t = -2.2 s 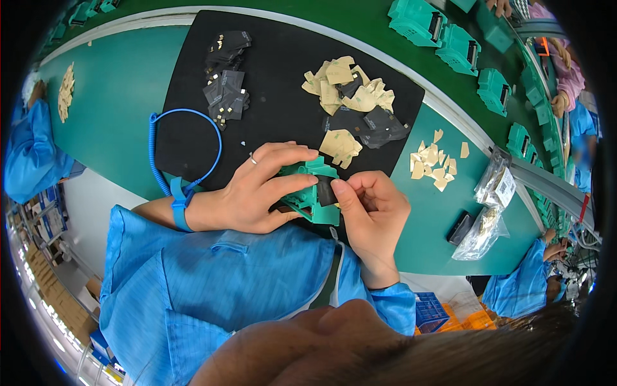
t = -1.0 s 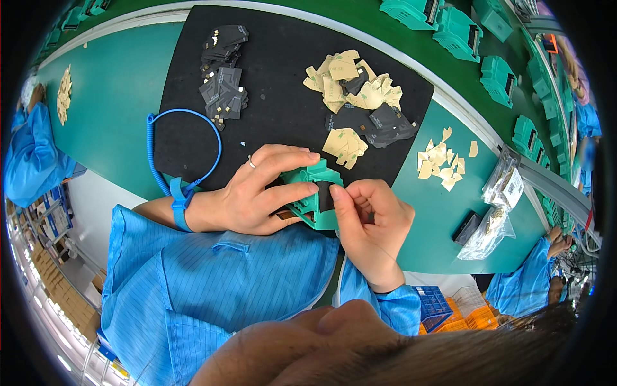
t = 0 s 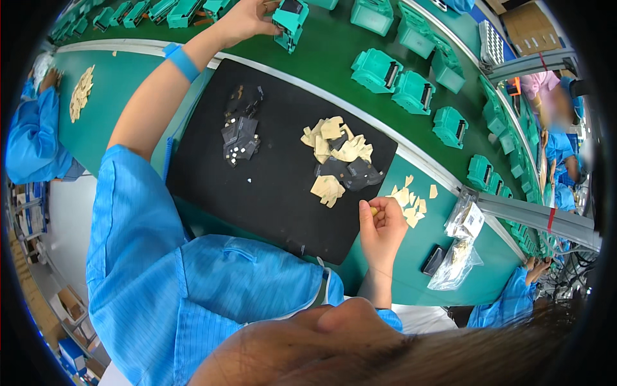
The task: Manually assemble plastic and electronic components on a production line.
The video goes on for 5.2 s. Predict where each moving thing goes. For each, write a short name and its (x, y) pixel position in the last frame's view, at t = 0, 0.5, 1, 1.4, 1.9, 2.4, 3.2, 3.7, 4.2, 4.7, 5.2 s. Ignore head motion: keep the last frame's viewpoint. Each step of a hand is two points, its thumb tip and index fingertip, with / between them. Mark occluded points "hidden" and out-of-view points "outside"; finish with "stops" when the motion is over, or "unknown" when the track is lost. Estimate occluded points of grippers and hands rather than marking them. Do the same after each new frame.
green plastic housing: (376, 70) (376, 66) (282, 194) (306, 234) (321, 244) stops
black adhesive film piece: hidden hidden hidden hidden (340, 224) (338, 207) (347, 214) (353, 218) (353, 225) (368, 218) (364, 230)
left hand: (274, 30)/outside (272, 33)/outside (265, 201)/(306, 153) (288, 242)/(322, 209) (330, 228)/(339, 223) (328, 205)/(336, 202) (337, 218)/(345, 212) (340, 224)/(347, 222) (341, 226)/(345, 224) (352, 223)/(357, 218) (355, 242)/(358, 236)
right hand: (362, 203)/(371, 205) (367, 86)/(372, 73) (309, 242)/(318, 222) (339, 236)/(349, 243) (327, 233)/(338, 231) (367, 213)/(372, 205) (358, 213)/(365, 214) (356, 225)/(360, 218) (396, 215)/(396, 216) (356, 223)/(367, 223) (358, 231)/(363, 229)

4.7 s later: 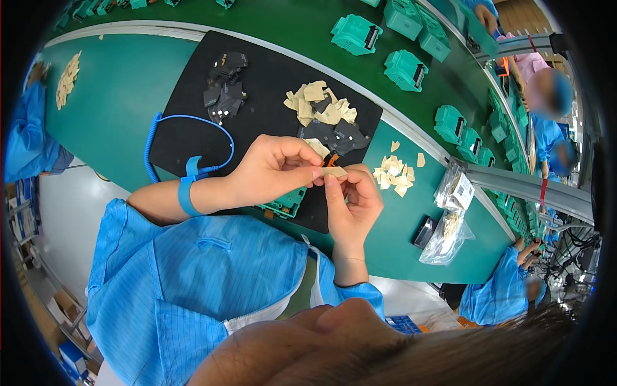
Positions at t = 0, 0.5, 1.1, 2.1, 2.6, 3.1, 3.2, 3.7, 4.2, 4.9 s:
green plastic housing: (283, 201) (283, 201) (283, 201) (296, 200) (297, 201) (297, 208) (298, 207) (288, 205) stops
black adhesive film piece: (333, 171) (326, 180) (309, 200) (312, 195) (313, 194) (322, 206) (315, 205) (301, 204) stops
left hand: (314, 175)/(319, 171) (317, 193)/(319, 186) (300, 176)/(335, 166) (284, 221)/(298, 192) (285, 220)/(300, 192) (288, 223)/(302, 197) (288, 225)/(300, 198) (283, 229)/(287, 194) stops
right hand: (322, 178)/(333, 178) (323, 185)/(326, 180) (346, 186)/(355, 172) (319, 196)/(325, 200) (321, 194)/(326, 198) (327, 198)/(328, 197) (324, 200)/(326, 196) (307, 201)/(324, 204) (305, 203)/(322, 207) (301, 202)/(316, 204)

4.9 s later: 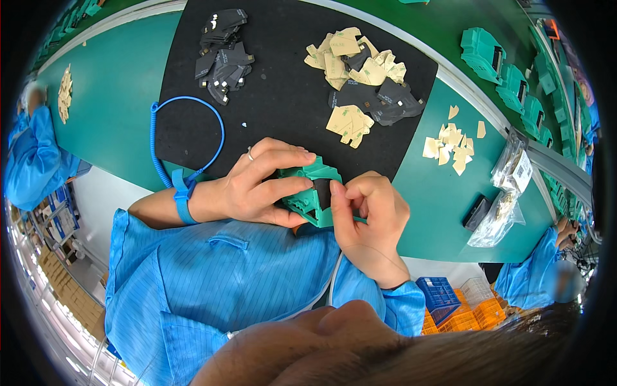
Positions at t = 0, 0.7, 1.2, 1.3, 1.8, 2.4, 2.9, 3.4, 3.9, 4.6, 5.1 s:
green plastic housing: (312, 193) outside outside outside outside hidden hidden hidden hidden hidden hidden
green plastic housing: outside outside outside outside (279, 41) (297, 192) stops
black adhesive film piece: (323, 193) outside outside hidden hidden hidden hidden hidden hidden hidden hidden
black adhesive film piece: hidden hidden hidden hidden hidden hidden (347, 119) (368, 150) (367, 140) (379, 141) (370, 137)
left hand: (307, 219)/(310, 181) outside outside outside (274, 50)/(291, 40) (364, 169)/(352, 150) (280, 56)/(290, 38) (355, 149)/(361, 144) (354, 139)/(359, 138) (359, 144)/(356, 139) (352, 150)/(357, 144)
right hand: (331, 187)/(349, 192) (384, 177)/(395, 185) (381, 168)/(387, 174) (375, 159)/(380, 161) (376, 135)/(382, 124) (350, 133)/(359, 121) (356, 131)/(362, 126) (375, 151)/(384, 151) (371, 146)/(379, 142) (381, 151)/(394, 141) (356, 149)/(369, 149)

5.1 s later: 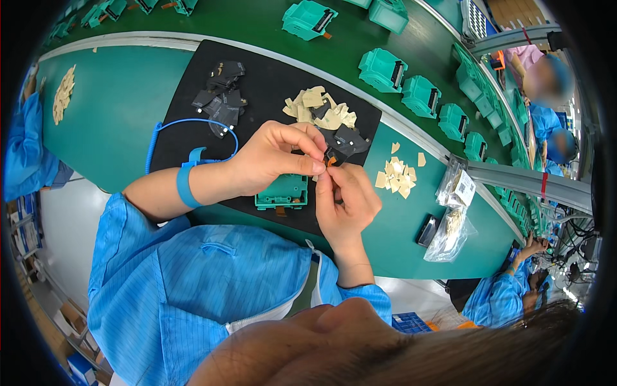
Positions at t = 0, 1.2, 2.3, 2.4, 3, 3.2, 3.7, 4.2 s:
green plastic housing: (282, 191) (292, 185) (307, 190) (306, 190) (306, 192) (306, 192) (303, 193) (298, 201)
black adhesive film piece: (330, 159) (322, 180) hidden hidden (316, 177) (316, 178) (319, 182) (311, 194)
left hand: (317, 168)/(321, 163) (276, 205)/(293, 171) (293, 209)/(302, 179) (293, 208)/(302, 179) (291, 209)/(302, 176) (292, 208)/(303, 175) (287, 206)/(302, 174) (290, 217)/(298, 185)

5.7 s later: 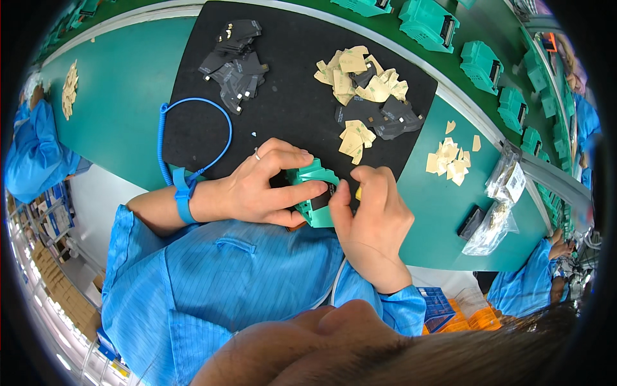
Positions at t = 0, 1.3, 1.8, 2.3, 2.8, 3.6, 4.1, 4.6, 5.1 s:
green plastic housing: (314, 193) outside hidden hidden hidden hidden hidden hidden hidden
green plastic housing: (513, 108) (513, 108) (513, 108) (523, 102) (316, 191) (328, 179) stops
black adhesive film piece: hidden hidden hidden hidden hidden (372, 172) (383, 165) (384, 166) (381, 170)
left hand: (305, 209)/(318, 188) outside unknown
right hand: (342, 184)/(355, 176) (397, 182)/(404, 190) (493, 137)/(498, 136) (497, 108)/(504, 109) (356, 180)/(365, 166) (381, 168)/(387, 168) (380, 171)/(384, 171) (442, 164)/(444, 163) (384, 170)/(388, 167)

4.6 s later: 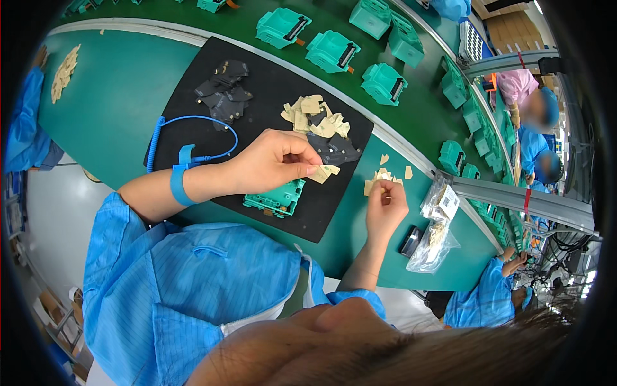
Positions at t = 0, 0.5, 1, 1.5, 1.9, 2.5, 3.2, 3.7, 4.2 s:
green plastic housing: (274, 196) (274, 196) (274, 196) (274, 196) (274, 196) (274, 196) (291, 205) stops
black adhesive film piece: (323, 173) (321, 177) (332, 176) (340, 177) (336, 185) (317, 210) (312, 193) (305, 192) (304, 190)
left hand: (312, 173)/(316, 169) (311, 181)/(315, 178) (318, 178)/(321, 173) (324, 186)/(330, 182) (321, 198)/(328, 191) (307, 203)/(333, 178) (274, 221)/(290, 192) stops
right hand: (374, 183)/(376, 181) (323, 182)/(327, 177) (354, 180)/(362, 176) (327, 187)/(336, 185) (329, 194)/(333, 189) (386, 186)/(389, 182) (318, 191)/(326, 196) (311, 192)/(318, 198) (311, 189)/(318, 195)

